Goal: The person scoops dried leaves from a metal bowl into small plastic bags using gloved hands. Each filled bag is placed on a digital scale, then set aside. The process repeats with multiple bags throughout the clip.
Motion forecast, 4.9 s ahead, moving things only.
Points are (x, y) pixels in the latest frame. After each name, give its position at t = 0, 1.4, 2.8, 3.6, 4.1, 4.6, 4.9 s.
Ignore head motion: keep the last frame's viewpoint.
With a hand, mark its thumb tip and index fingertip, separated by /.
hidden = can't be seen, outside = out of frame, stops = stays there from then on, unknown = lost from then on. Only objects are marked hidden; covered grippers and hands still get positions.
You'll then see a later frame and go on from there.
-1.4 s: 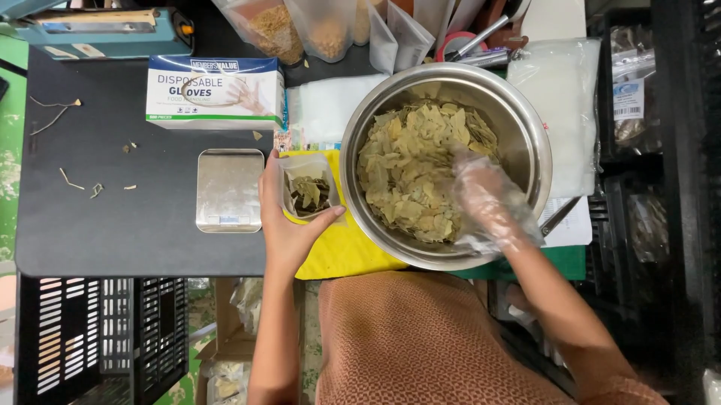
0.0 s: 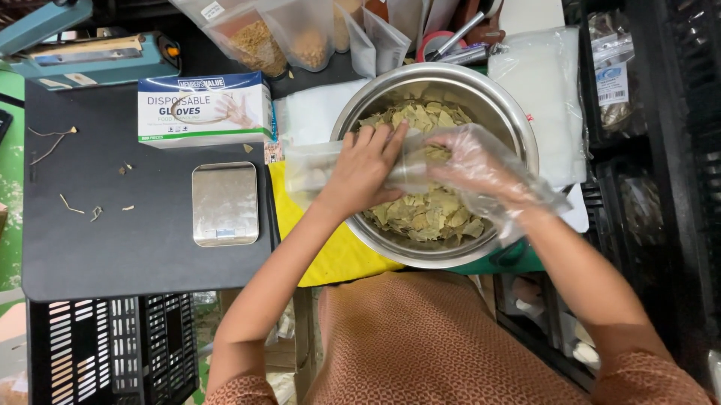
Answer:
small clear plastic bag: (355, 169) (324, 165) (314, 179) (308, 180) (307, 182) (311, 184) (321, 182)
left hand: (396, 196)/(404, 126) (364, 176)/(334, 110) (349, 193)/(304, 131) (344, 193)/(296, 133) (341, 195)/(294, 136) (344, 196)/(298, 137) (356, 199)/(314, 135)
right hand: (409, 171)/(407, 149) (418, 131)/(410, 127) (429, 178)/(441, 158) (369, 157)/(390, 151) (364, 169)/(376, 169) (430, 149)/(437, 146) (422, 169)/(437, 149)

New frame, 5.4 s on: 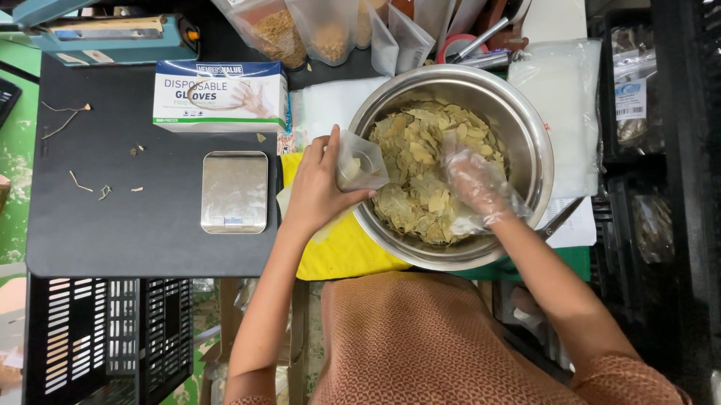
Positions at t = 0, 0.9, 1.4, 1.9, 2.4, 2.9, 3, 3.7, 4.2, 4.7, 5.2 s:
small clear plastic bag: (339, 175) (368, 155) (369, 142) (385, 143) (414, 129) (428, 125) (424, 127) (432, 128) (424, 136) (375, 123) (208, 187)
handful of dried leaves: hidden (443, 150) (453, 127) (461, 129) (476, 114) (493, 97) hidden hidden hidden hidden hidden
left hand: (373, 195)/(336, 128) (408, 183)/(430, 123) (407, 162)/(424, 96) (425, 158)/(447, 100) (478, 159)/(472, 80) (481, 148)/(455, 67) (485, 148)/(471, 76) (479, 151)/(449, 78) (471, 159)/(443, 88) (419, 144)/(354, 72) (228, 176)/(146, 178)
right hand: (429, 192)/(446, 155) (445, 151)/(444, 124) (449, 150)/(438, 126) (458, 153)/(443, 134) (477, 127)/(475, 128) (479, 116)/(479, 99) (479, 130)/(470, 122) (459, 128)/(458, 127) (478, 131)/(463, 117) (540, 107)/(540, 78) (423, 177)/(432, 168)

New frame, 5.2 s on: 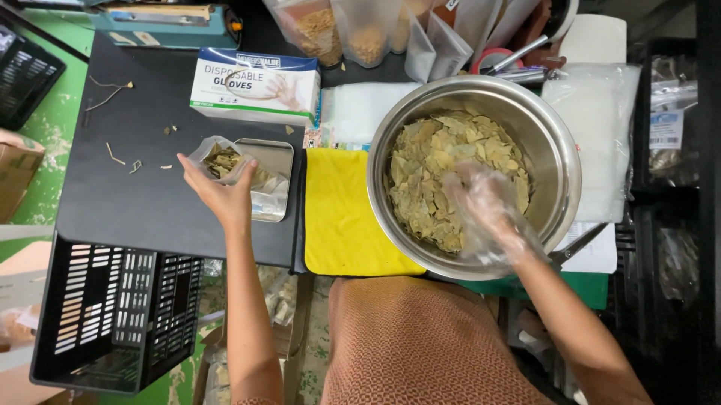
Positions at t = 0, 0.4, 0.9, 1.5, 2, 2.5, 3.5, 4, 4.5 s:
small clear plastic bag: (237, 171) (236, 175) (236, 175) (242, 160) (254, 177) (298, 175) (383, 155) (396, 172) (403, 178)
handful of dried leaves: hidden hidden hidden hidden hidden hidden (510, 175) (496, 186) (485, 189)
left hand: (257, 162)/(181, 154) (256, 206)/(175, 206) (247, 226)/(176, 229) (270, 156)/(193, 143) (284, 184)/(204, 156) (333, 188)/(257, 135) (421, 187)/(429, 119) (430, 206)/(421, 162) (436, 210)/(424, 176)
right hand: (445, 184)/(455, 176) (392, 160)/(411, 158) (409, 163)/(420, 163) (452, 166)/(473, 166) (438, 183)/(459, 177) (444, 174)/(463, 163) (524, 190)/(491, 165) (529, 189)/(505, 168) (501, 194)/(482, 176)

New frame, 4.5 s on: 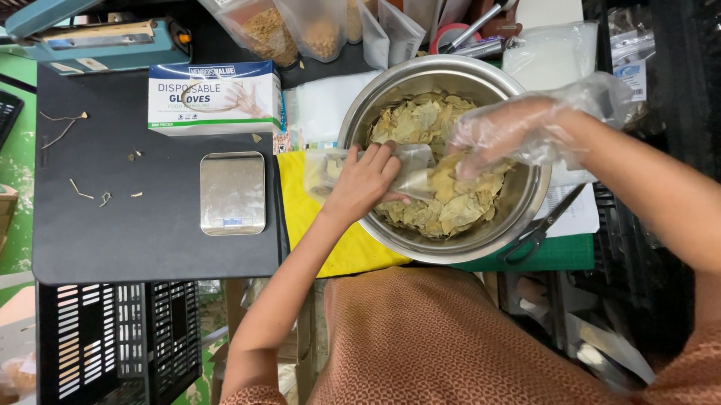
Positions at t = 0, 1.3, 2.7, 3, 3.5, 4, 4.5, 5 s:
small clear plastic bag: (370, 172) (381, 155) (434, 132) (424, 129) (200, 182) (200, 192) stops
handful of dried leaves: (448, 172) (448, 132) hidden hidden hidden hidden hidden hidden
left hand: (408, 200)/(389, 167) (433, 175)/(423, 105) (478, 156)/(446, 86) (446, 159)/(402, 90) (217, 176)/(146, 179) (210, 204)/(126, 227) (194, 243)/(125, 261) (220, 186)/(134, 192)
right hand: (463, 176)/(446, 159) (454, 149)/(429, 127) (478, 136)/(476, 131) (467, 144)/(457, 128) (451, 193)/(443, 179) (385, 194)/(388, 198) (424, 187)/(429, 189) (406, 178)/(418, 165)

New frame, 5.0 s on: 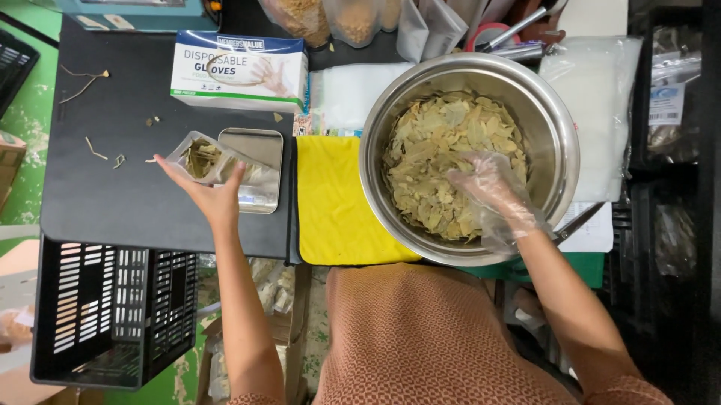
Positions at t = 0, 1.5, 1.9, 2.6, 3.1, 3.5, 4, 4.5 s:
small clear plastic bag: (216, 163) (328, 183) (329, 184) (331, 182) (358, 180) (384, 176) (389, 176) (397, 170)
handful of dried leaves: hidden hidden hidden hidden (498, 167) (452, 167) (448, 167) (428, 173)
left hand: (239, 161)/(153, 157) (353, 196)/(296, 153) (352, 198)/(297, 154) (354, 198)/(299, 153) (382, 200)/(350, 139) (421, 202)/(402, 129) (423, 205)/(412, 128) (430, 198)/(417, 119)
right hand: (431, 175)/(444, 164) (484, 195)/(487, 175) (454, 213)/(462, 207) (473, 163)/(488, 174) (499, 145)/(506, 152) (454, 162)/(473, 179) (460, 176)/(472, 180) (440, 185)/(443, 180)

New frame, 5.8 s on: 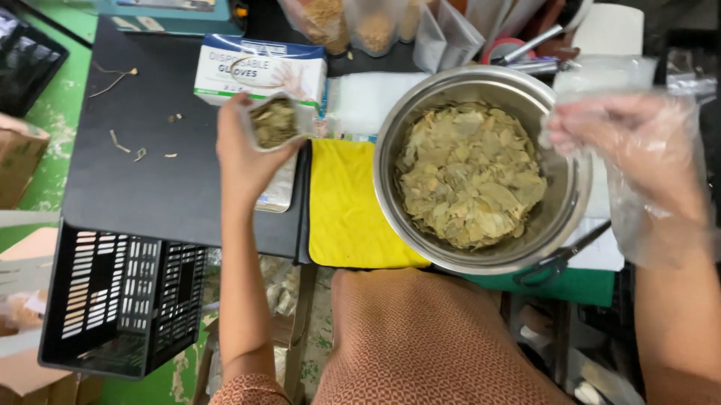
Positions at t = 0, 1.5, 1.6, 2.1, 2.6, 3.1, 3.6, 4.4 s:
small clear plastic bag: (275, 124) (316, 158) (359, 170) (389, 183) (389, 188) (276, 158) (239, 152) (254, 148)
left hand: (301, 141)/(252, 97) (317, 175)/(292, 124) (352, 192)/(341, 136) (391, 202)/(384, 146) (396, 205)/(401, 149) (296, 176)/(251, 147) (249, 181)/(165, 173) (267, 173)/(233, 124)
right hand: (562, 125)/(556, 113) (456, 199)/(455, 187) (434, 199)/(433, 185) (459, 188)/(470, 190) (438, 200)/(450, 207) (483, 209)/(490, 189) (466, 223)/(475, 200) (393, 189)/(393, 164)

